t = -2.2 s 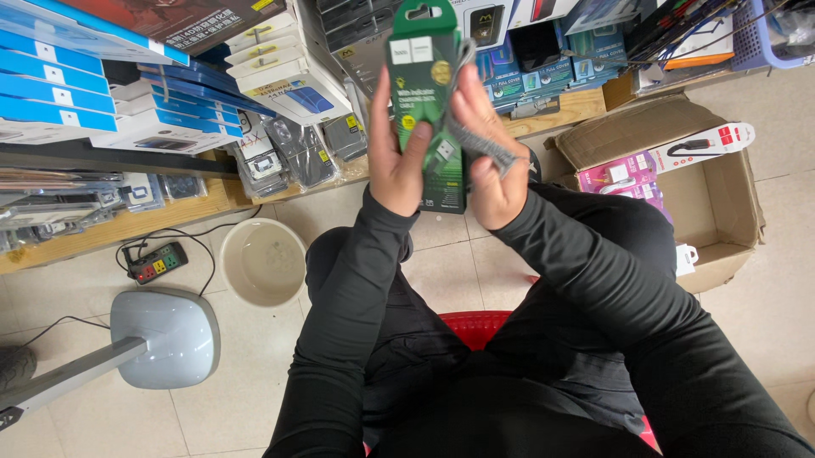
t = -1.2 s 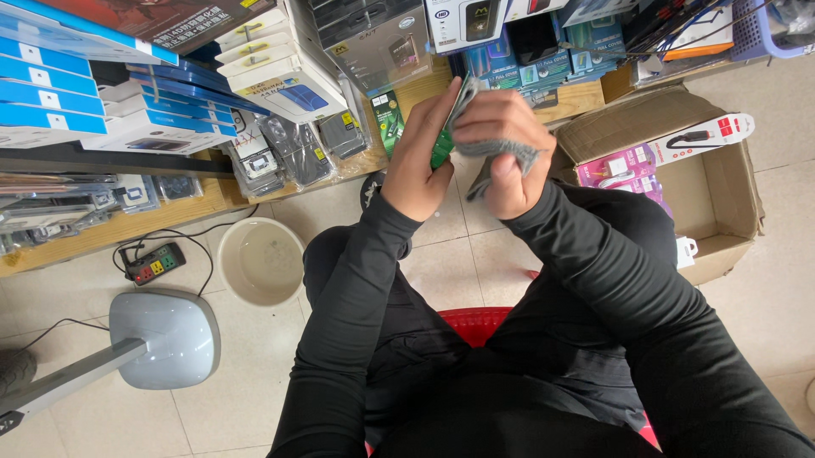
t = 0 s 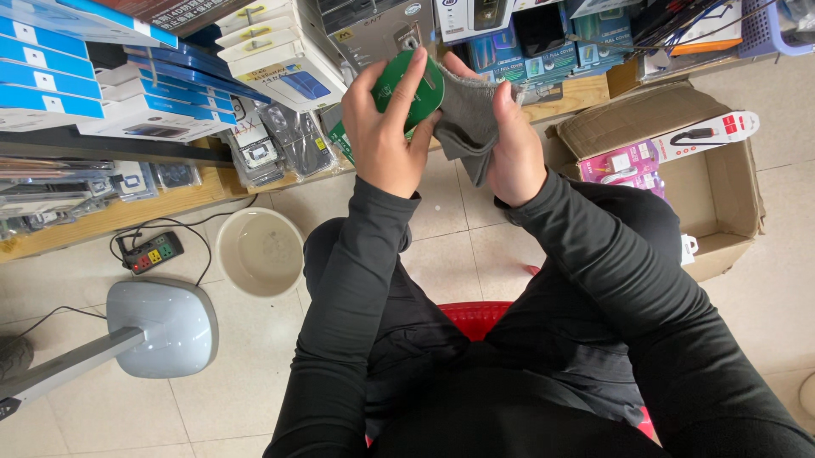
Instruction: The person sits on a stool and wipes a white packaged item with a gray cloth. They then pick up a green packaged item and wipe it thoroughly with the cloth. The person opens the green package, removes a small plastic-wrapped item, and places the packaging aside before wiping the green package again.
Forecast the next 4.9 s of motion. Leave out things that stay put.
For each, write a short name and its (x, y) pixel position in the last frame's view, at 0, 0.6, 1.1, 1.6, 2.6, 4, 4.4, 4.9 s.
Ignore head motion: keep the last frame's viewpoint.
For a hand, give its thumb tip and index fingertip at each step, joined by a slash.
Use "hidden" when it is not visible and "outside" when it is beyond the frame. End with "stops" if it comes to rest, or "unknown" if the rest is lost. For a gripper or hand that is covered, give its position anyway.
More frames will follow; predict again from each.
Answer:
green charging cable box: (410, 94) (439, 106) (425, 100) (452, 113) (430, 102) (435, 106) (449, 124) (440, 210)
gray cloth: (469, 114) (483, 81) (473, 119) (486, 80) (480, 118) (481, 118) (494, 93) (419, 114)
left hand: (436, 107)/(420, 61) (454, 125)/(465, 82) (451, 117)/(429, 68) (476, 137)/(473, 88) (456, 118)/(430, 68) (462, 123)/(424, 66) (452, 127)/(450, 77) (427, 117)/(433, 83)
right hand: (503, 86)/(449, 58) (507, 84)/(469, 41) (492, 97)/(451, 58) (519, 69)/(463, 37) (511, 75)/(456, 51) (506, 80)/(455, 52) (545, 39)/(477, 33) (416, 172)/(420, 83)

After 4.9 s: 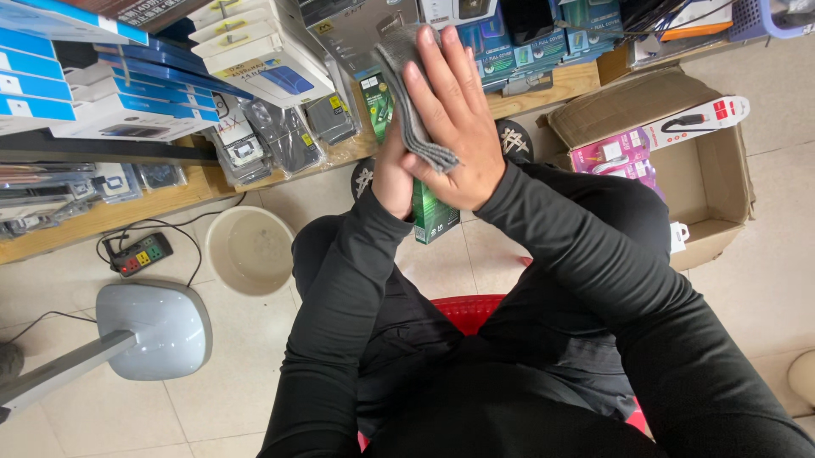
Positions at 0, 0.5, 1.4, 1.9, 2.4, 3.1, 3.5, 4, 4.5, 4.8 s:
green charging cable box: (430, 204) (295, 119) (439, 147) (331, 112) (368, 104) (302, 90) (435, 114) (286, 96) (431, 132) (360, 37)
gray cloth: (405, 104) (354, 201) (485, 68) (361, 194) (488, 85) (381, 186) (465, 76) (403, 162) (427, 79) (384, 114)
left hand: (415, 107)/(420, 71) (216, 87)/(274, 45) (440, 109)/(424, 62) (303, 66)/(338, 85) (327, 72)/(365, 43) (255, 86)/(279, 62) (404, 103)/(418, 93) (227, 94)/(265, 59) (401, 95)/(407, 45) (358, 99)/(399, 60)
right hand: (404, 166)/(405, 72) (364, 256)/(338, 212) (522, 69)/(521, 47) (386, 260)/(348, 206) (564, 43)/(548, 54) (411, 222)/(372, 167) (481, 114)/(452, 38) (418, 172)/(380, 129) (454, 136)/(422, 48) (392, 187)/(372, 108)

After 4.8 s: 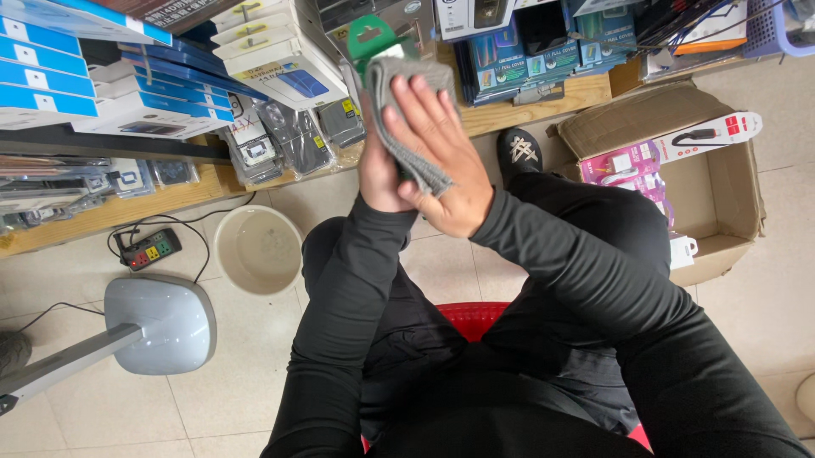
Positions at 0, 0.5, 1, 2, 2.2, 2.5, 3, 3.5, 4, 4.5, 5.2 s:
green charging cable box: (377, 46) (310, 120) (359, 110) (328, 101) (380, 93) (349, 80) (486, 147) (389, 88) (465, 171) (480, 127) (362, 87)
gray cloth: (397, 121) (429, 168) (480, 119) (465, 114) (494, 92) (394, 152) (512, 74) (456, 104) (470, 79) (550, 61) (388, 161)
left hand: (372, 105)/(414, 68) (268, 127)/(295, 76) (424, 106)/(403, 72) (390, 107)/(371, 131) (425, 117)/(368, 58) (321, 100)/(369, 58) (476, 144)/(503, 114) (354, 90)/(408, 75) (457, 134)/(487, 118) (442, 136)/(476, 130) (322, 98)/(383, 78)
right hand: (403, 192)/(386, 114) (454, 159)/(405, 127) (510, 122)/(475, 65) (515, 83)/(457, 71) (479, 109)/(475, 67) (387, 235)/(367, 184) (508, 95)/(514, 15) (470, 166)/(449, 101) (466, 126)/(478, 35) (610, 13)/outside (394, 238)/(363, 179)

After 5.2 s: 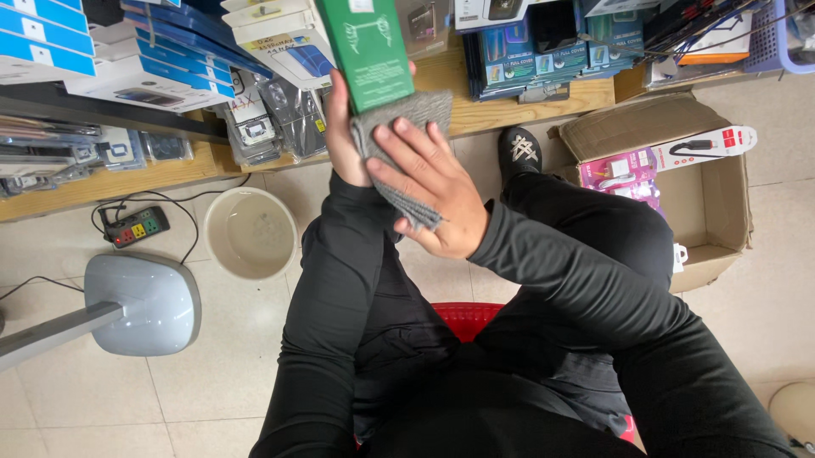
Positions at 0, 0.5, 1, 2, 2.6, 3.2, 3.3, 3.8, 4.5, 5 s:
green charging cable box: (374, 70) (429, 52) (514, 135) (454, 102) (469, 116) (402, 75) (411, 82) (398, 64) (395, 86) (401, 108)
gray cloth: (397, 146) (434, 118) (570, 24) (501, 67) (507, 85) (517, 83) (523, 80) (409, 129) (477, 138) (497, 125)
left hand: (333, 78)/(396, 63) (397, 103)/(441, 84) (494, 149)/(513, 139) (461, 132)/(436, 67) (465, 142)/(453, 83) (427, 99)/(372, 48) (424, 93)/(382, 36) (363, 82)/(412, 57) (392, 100)/(362, 51) (419, 128)/(391, 73)
right hand: (399, 225)/(371, 164) (427, 192)/(420, 112) (584, 32)/outside (527, 105)/(478, 36) (529, 97)/(478, 43) (590, 37)/(512, 31) (605, 37)/(528, 17) (412, 207)/(395, 133) (536, 85)/(472, 67) (546, 72)/(477, 55)

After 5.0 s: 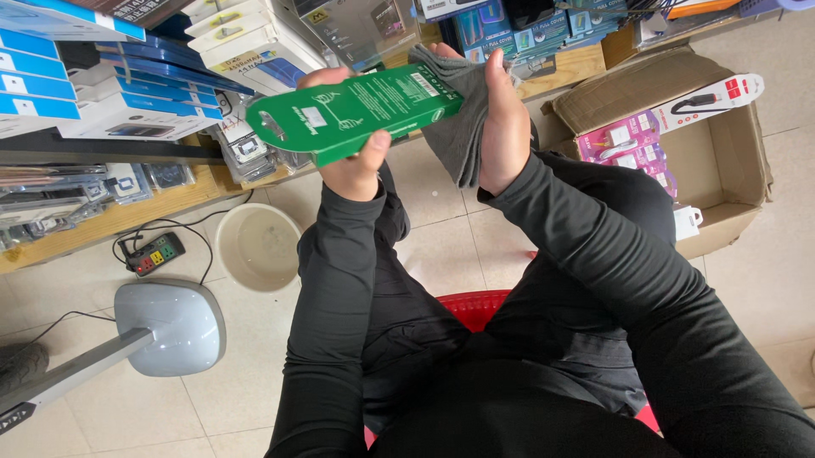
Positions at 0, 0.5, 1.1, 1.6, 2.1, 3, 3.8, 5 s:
green charging cable box: (357, 112) (327, 79) (437, 150) (435, 122) (403, 140) (425, 131) (309, 101) (278, 119)
gray cloth: (461, 114) (451, 106) (438, 90) (498, 36) (401, 105) (432, 91) (418, 158) (447, 121)
left hand: (376, 130)/(343, 78) (344, 84)/(258, 42) (425, 118)/(429, 61) (455, 126)/(423, 65) (375, 89)/(378, 64) (403, 124)/(389, 67) (266, 83)/(282, 46) (215, 105)/(250, 80)
right hand: (498, 55)/(433, 46) (502, 56)/(447, 44) (442, 117)/(430, 28) (554, 16)/outside (418, 147)/(393, 76) (447, 124)/(423, 55) (449, 100)/(459, 98) (465, 75)/(474, 88)

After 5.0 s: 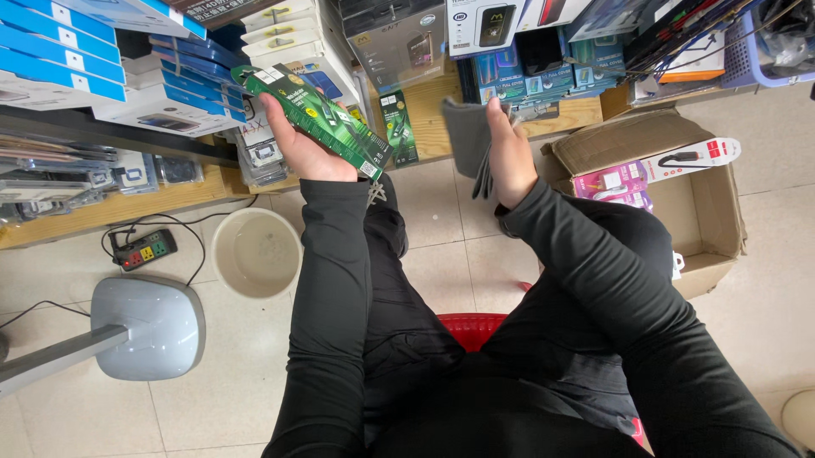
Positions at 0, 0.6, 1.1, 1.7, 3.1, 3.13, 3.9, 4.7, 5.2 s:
green charging cable box: (316, 121) (293, 114) (371, 118) (460, 117) (458, 140) (458, 139) (450, 148) (439, 123) (438, 125)
gray cloth: (470, 140) (374, 19) (398, 34) stops
left hand: (264, 100)/(295, 83) (247, 109)/(246, 87) (337, 106)/(372, 65) (450, 137)/(467, 92) (459, 153)/(470, 116) (459, 154)/(470, 118) (448, 155)/(470, 121) (459, 149)/(442, 84) (452, 134)/(431, 98)
right hand: (490, 103)/(491, 117) (426, 12)/(437, 26) outside (464, 140)/(469, 92) (465, 155)/(478, 123) (464, 156)/(478, 124) (466, 145)/(510, 145) (463, 142)/(467, 108) (500, 114)/(479, 119)

